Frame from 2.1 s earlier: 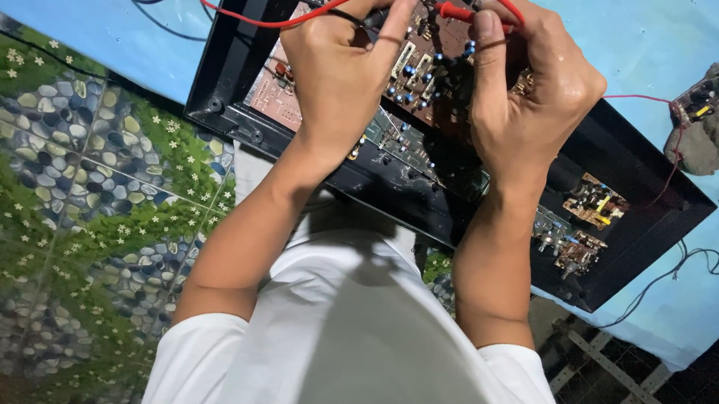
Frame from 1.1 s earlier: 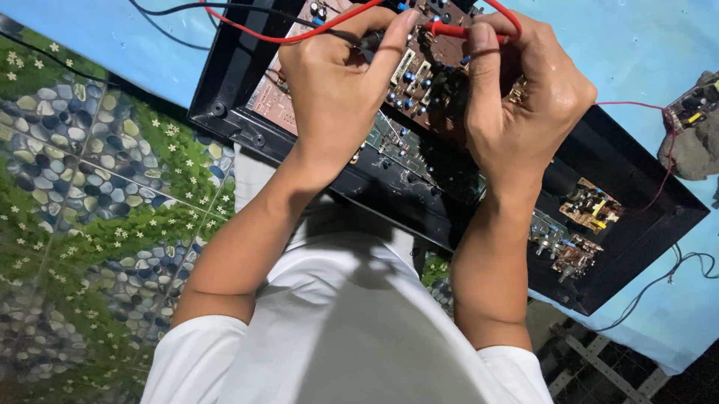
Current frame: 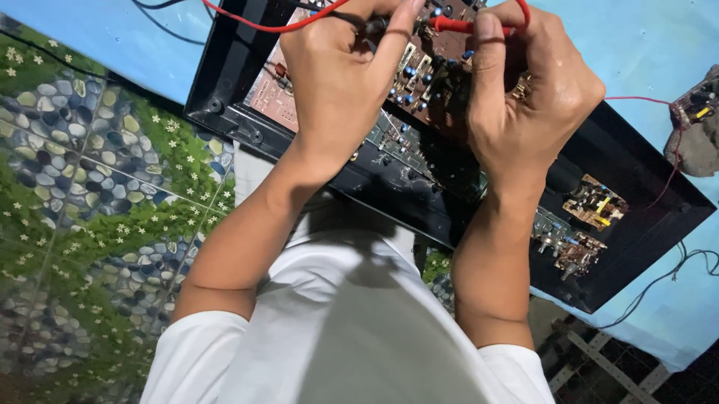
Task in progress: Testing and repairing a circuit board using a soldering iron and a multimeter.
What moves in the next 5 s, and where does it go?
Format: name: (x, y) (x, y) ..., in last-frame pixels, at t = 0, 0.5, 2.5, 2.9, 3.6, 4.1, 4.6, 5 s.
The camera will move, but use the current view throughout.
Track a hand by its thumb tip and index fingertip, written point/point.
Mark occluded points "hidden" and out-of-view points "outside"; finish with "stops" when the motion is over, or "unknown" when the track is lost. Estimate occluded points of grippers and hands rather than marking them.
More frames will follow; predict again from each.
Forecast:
red multimeter probe: (460, 26) (453, 24) (452, 23) (458, 44) (450, 58) stops
black multimeter probe: (376, 26) (386, 26) hidden (390, 29) (392, 68) (391, 91) (386, 108) (387, 104)
left hand: (410, 5)/outside (415, 7)/(399, 31) unknown
right hand: (490, 15)/(490, 6) (472, 9)/(477, 1) (474, 8)/(475, 4) (484, 25)/(491, 4) (472, 37)/(480, 15) (468, 41)/(467, 35) (473, 38)/(474, 30) (471, 39)/(473, 32)

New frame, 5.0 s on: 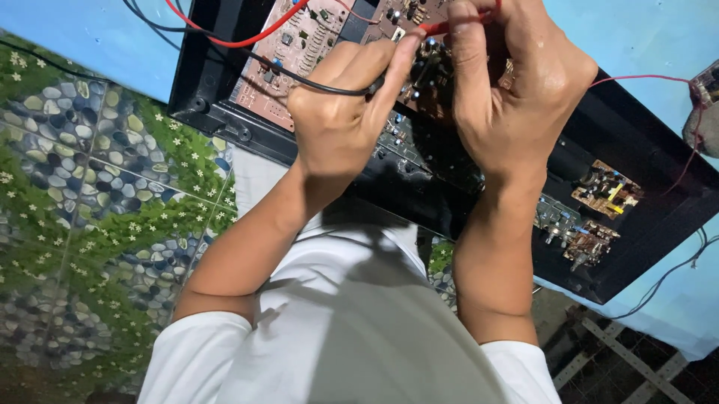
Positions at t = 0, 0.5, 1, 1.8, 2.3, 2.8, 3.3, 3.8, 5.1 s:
red multimeter probe: (442, 27) (442, 27) (445, 29) (449, 28) (443, 36) (423, 54) stops
black multimeter probe: (376, 84) (375, 81) (376, 77) (381, 71) (357, 84) (337, 92) (340, 85) (338, 51) (340, 33)
left hand: (408, 48)/(405, 42) (406, 42)/(406, 41) (411, 43)/(407, 42) (412, 33)/(412, 36) (392, 42)/(388, 53) (368, 52)/(365, 65) (374, 45)/(369, 61) (366, 15)/(361, 49) (368, 9)/(347, 55)
right hand: (465, 8)/(466, 0) (467, 9)/(467, 1) (467, 8)/outside (470, 10)/(469, 2) (476, 14)/(470, 3) (443, 28)/(445, 26) (445, 25)/(447, 18) (443, 22)/(446, 11) (444, 22)/(448, 9)

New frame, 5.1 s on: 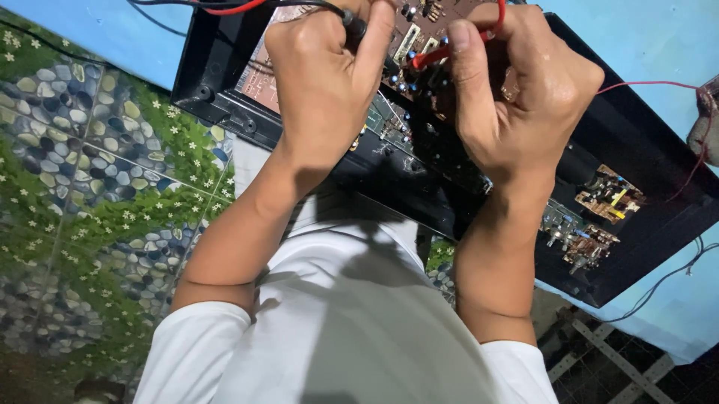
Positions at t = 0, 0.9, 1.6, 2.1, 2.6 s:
black multimeter probe: (356, 28) (359, 27) (365, 34) stops
left hand: (386, 5)/(361, 51) (389, 5)/(368, 51) (397, 4)/(376, 57) (400, 4)/(386, 46) (401, 3)/(386, 46)

